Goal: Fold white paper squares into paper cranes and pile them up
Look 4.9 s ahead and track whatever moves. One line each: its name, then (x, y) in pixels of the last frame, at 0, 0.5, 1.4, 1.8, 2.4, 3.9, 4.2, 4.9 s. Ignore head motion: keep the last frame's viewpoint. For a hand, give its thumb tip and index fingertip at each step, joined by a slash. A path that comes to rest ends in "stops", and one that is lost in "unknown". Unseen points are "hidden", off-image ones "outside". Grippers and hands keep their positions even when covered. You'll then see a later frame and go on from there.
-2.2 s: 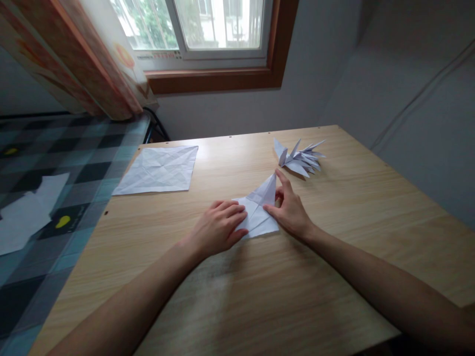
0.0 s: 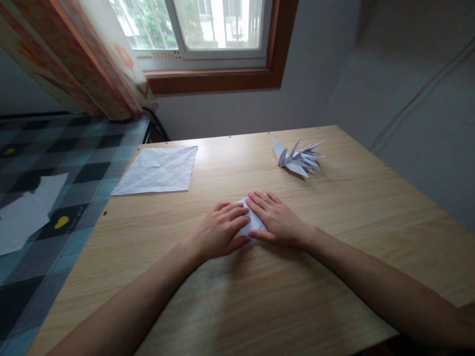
partly folded white paper crane: (253, 220) (255, 216) (256, 215) (244, 217) (240, 208) (250, 218) (249, 216) (251, 207)
left hand: (251, 238)/(250, 225) (252, 244)/(250, 225) (253, 247)/(253, 219) (249, 246)/(245, 208) (232, 213)/(230, 213) (246, 228)/(252, 211) (245, 227)/(248, 207) (242, 223)/(241, 206)
right hand: (248, 235)/(244, 203) (257, 230)/(253, 197) (271, 196)/(271, 183) (265, 233)/(244, 208) (255, 220)/(262, 187) (253, 224)/(248, 200) (252, 228)/(247, 206) (270, 209)/(258, 203)

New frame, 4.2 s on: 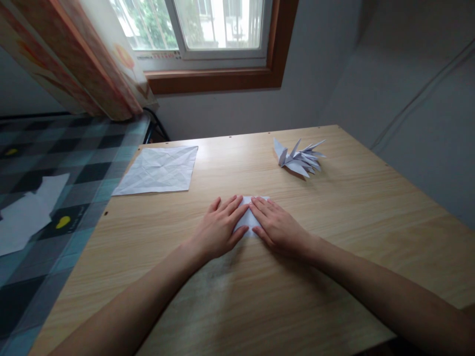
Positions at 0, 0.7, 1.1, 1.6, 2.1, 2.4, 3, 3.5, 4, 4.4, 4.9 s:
partly folded white paper crane: (250, 216) (252, 207) (250, 206) (250, 205) (249, 205) (248, 203) (251, 205) (251, 204) (251, 210) (247, 213) (246, 213)
left hand: (246, 227)/(249, 207) (243, 223)/(242, 205) (240, 220)/(242, 210) (242, 220)/(238, 223) (238, 216)/(238, 210) (240, 215)/(243, 213) (239, 215)/(242, 214) (239, 216)/(242, 215) (242, 222)/(242, 222) (242, 222)/(244, 212) (240, 219)/(245, 213)
right hand: (253, 228)/(248, 206) (271, 209)/(259, 203) (264, 222)/(263, 226) (264, 220)/(260, 225) (262, 220)/(259, 222) (256, 227)/(248, 222) (277, 223)/(277, 228) (266, 211)/(263, 204) (265, 212)/(257, 206) (263, 218)/(251, 216) (257, 223)/(245, 220)

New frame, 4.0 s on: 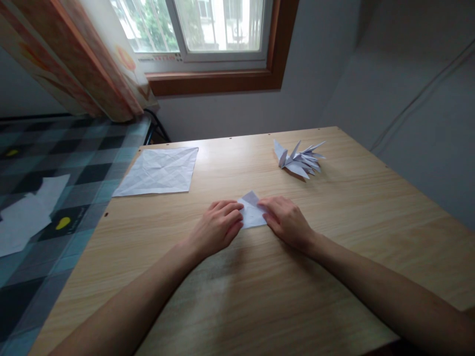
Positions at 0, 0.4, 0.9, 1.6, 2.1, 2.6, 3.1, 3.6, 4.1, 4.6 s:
left hand: (242, 223)/(243, 224) (242, 223)/(245, 213) (240, 220)/(245, 214) (239, 221)/(245, 212) (245, 224)/(241, 198) (245, 225)/(242, 204) (238, 231)/(249, 227) (247, 237)/(249, 233) (250, 241)/(249, 225) (250, 241)/(249, 224)
right hand: (265, 213)/(257, 207) (263, 219)/(251, 217) (258, 225)/(245, 221) (269, 225)/(278, 231) (262, 222)/(265, 223) (267, 211)/(264, 212) (267, 209)/(264, 206) (267, 210)/(262, 205) (264, 214)/(260, 206) (264, 214)/(261, 215)

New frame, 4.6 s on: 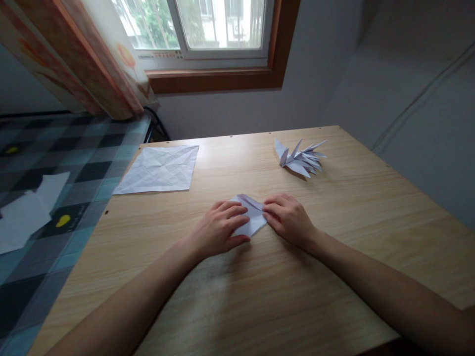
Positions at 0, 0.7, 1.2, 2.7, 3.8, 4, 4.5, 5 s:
left hand: (250, 240)/(250, 223) (250, 243)/(251, 207) (247, 239)/(251, 203) (236, 222)/(241, 222) (240, 221)/(239, 218) (241, 220)/(238, 218) (240, 217)/(242, 208) (237, 213)/(240, 191)
right hand: (264, 212)/(262, 213) (266, 208)/(265, 208) (263, 240)/(266, 240) (253, 234)/(250, 227) (260, 232)/(254, 226) (262, 230)/(252, 222) (263, 230)/(250, 224) (261, 232)/(248, 230)

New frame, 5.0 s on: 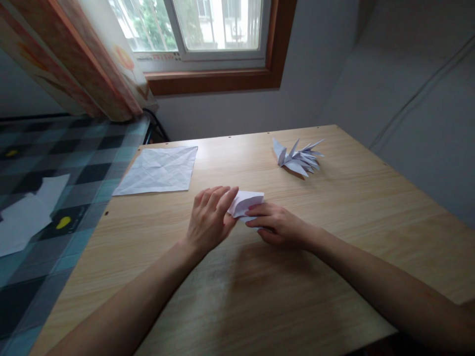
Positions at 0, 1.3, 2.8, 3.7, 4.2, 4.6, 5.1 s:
left hand: (236, 212)/(239, 190) (236, 212)/(237, 200) (234, 216)/(241, 195) (235, 212)/(234, 210) (228, 211)/(240, 195) (239, 218)/(241, 212) (246, 226)/(247, 222)
right hand: (260, 231)/(247, 229) (258, 232)/(244, 226) (258, 233)/(247, 228) (258, 240)/(249, 236) (256, 247)/(246, 242) (252, 234)/(244, 223) (261, 220)/(254, 221)

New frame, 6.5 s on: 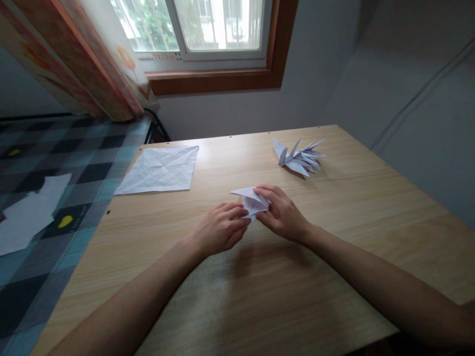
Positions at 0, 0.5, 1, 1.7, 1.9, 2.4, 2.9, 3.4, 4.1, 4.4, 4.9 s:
partly folded white paper crane: (252, 202) (255, 199) (254, 202) (252, 204) (255, 203) (246, 224) (245, 221) (249, 224) (247, 228) (248, 227) (251, 224)
left hand: (246, 227)/(253, 224) (246, 229)/(253, 226) (246, 229)/(251, 228) (245, 230)/(250, 227) (246, 230)/(251, 225) (236, 207)/(233, 217) (233, 204)/(233, 213) (243, 222)/(239, 221) (251, 244)/(247, 200) (250, 241)/(247, 202) (249, 234)/(246, 202)
right hand: (258, 213)/(253, 192) (265, 206)/(257, 187) (271, 204)/(250, 202) (254, 192)/(239, 175) (259, 195)/(255, 184) (245, 208)/(246, 207) (250, 206)/(249, 202) (259, 211)/(250, 218) (245, 239)/(244, 206) (243, 244)/(247, 207) (261, 286)/(250, 243)

